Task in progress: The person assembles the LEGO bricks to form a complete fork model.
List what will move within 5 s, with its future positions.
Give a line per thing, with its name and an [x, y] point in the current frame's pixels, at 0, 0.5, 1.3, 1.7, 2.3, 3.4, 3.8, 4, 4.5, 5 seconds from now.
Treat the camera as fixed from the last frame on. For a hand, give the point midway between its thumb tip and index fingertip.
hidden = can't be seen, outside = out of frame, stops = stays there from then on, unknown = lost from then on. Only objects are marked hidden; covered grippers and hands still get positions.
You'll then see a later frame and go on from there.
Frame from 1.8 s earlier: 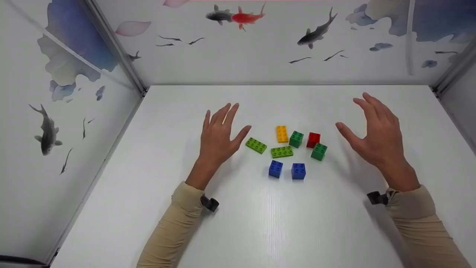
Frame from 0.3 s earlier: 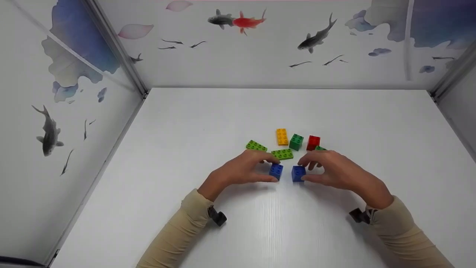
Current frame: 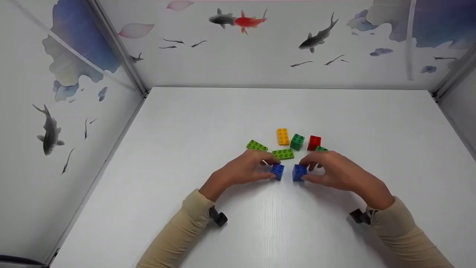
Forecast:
blue square brick: [277, 172] [280, 173] [282, 176] [284, 180] [284, 180] [285, 180] [285, 180] [284, 180] [284, 179] [275, 161]
blue square brick: [299, 173] [298, 163] [288, 170] [286, 170] [285, 170] [286, 170] [286, 170] [285, 170] [285, 168] [273, 151]
left hand: [281, 171] [283, 174] [286, 177] [286, 176] [286, 177] [285, 177] [285, 178] [285, 178] [288, 176] [278, 160]
right hand: [304, 174] [302, 165] [293, 173] [290, 173] [289, 172] [290, 173] [291, 173] [291, 173] [290, 172] [291, 168]

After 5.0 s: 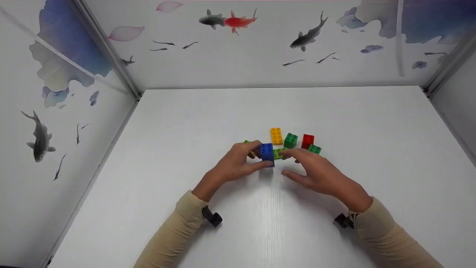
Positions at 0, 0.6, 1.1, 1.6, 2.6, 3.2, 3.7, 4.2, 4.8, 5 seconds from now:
blue square brick: [269, 161] [234, 137] [233, 140] stops
blue square brick: [266, 151] [231, 129] stops
lime green flat plate: [249, 147] [249, 147] [249, 147] [249, 147] [256, 158] [257, 170] [263, 173] stops
lime green flat plate: [277, 154] [277, 154] [277, 154] [277, 154] [287, 171] [288, 170] [284, 174] stops
left hand: [272, 160] [239, 137] [237, 137] [250, 140] [261, 162] [268, 174] [275, 177] [274, 175] [262, 175] [262, 175]
right hand: [284, 167] [287, 168] [292, 163] [287, 169] [293, 175] [294, 173] [290, 177] stops

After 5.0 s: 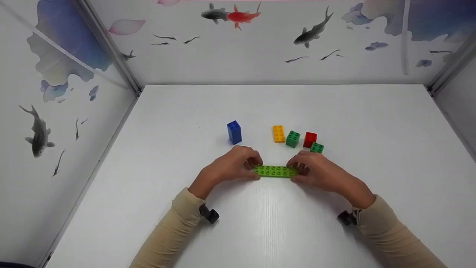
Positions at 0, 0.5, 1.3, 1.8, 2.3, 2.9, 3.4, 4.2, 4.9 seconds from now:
dark green square brick: [317, 149] [317, 149] [316, 150] [315, 152] [305, 155] [298, 166] [296, 169] stops
right hand: [292, 175] [293, 174] [319, 150] [317, 153] [309, 156] [301, 166] [298, 170] stops

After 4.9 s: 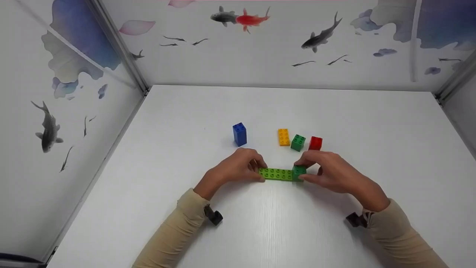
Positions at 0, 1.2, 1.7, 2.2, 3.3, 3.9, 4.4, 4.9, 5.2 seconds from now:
red square brick: [315, 144] [315, 144] [314, 146] [318, 152] [300, 151] [288, 159] [284, 168] stops
right hand: [301, 175] [309, 155] [316, 152] [320, 153] [305, 152] [294, 161] [289, 169] stops

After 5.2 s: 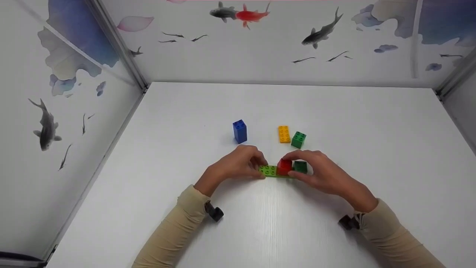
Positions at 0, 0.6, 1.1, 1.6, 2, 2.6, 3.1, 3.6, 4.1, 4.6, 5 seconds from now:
right hand: [288, 170] [286, 171] [286, 171] [287, 172] [286, 171] [291, 160] [302, 143] [302, 139] [304, 142] [304, 139] [300, 140]

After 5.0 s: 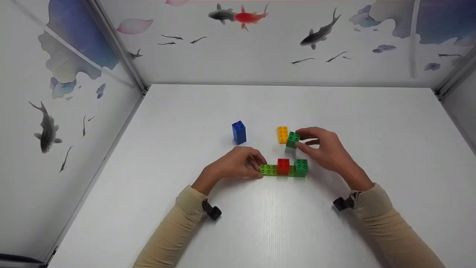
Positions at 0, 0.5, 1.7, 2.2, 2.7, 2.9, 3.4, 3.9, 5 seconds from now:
dark green square brick: [293, 140] [288, 140] [277, 147] [273, 152] [269, 158] [269, 160] [267, 164] stops
right hand: [299, 140] [295, 141] [284, 148] [279, 153] [276, 158] [274, 161] [273, 165] stops

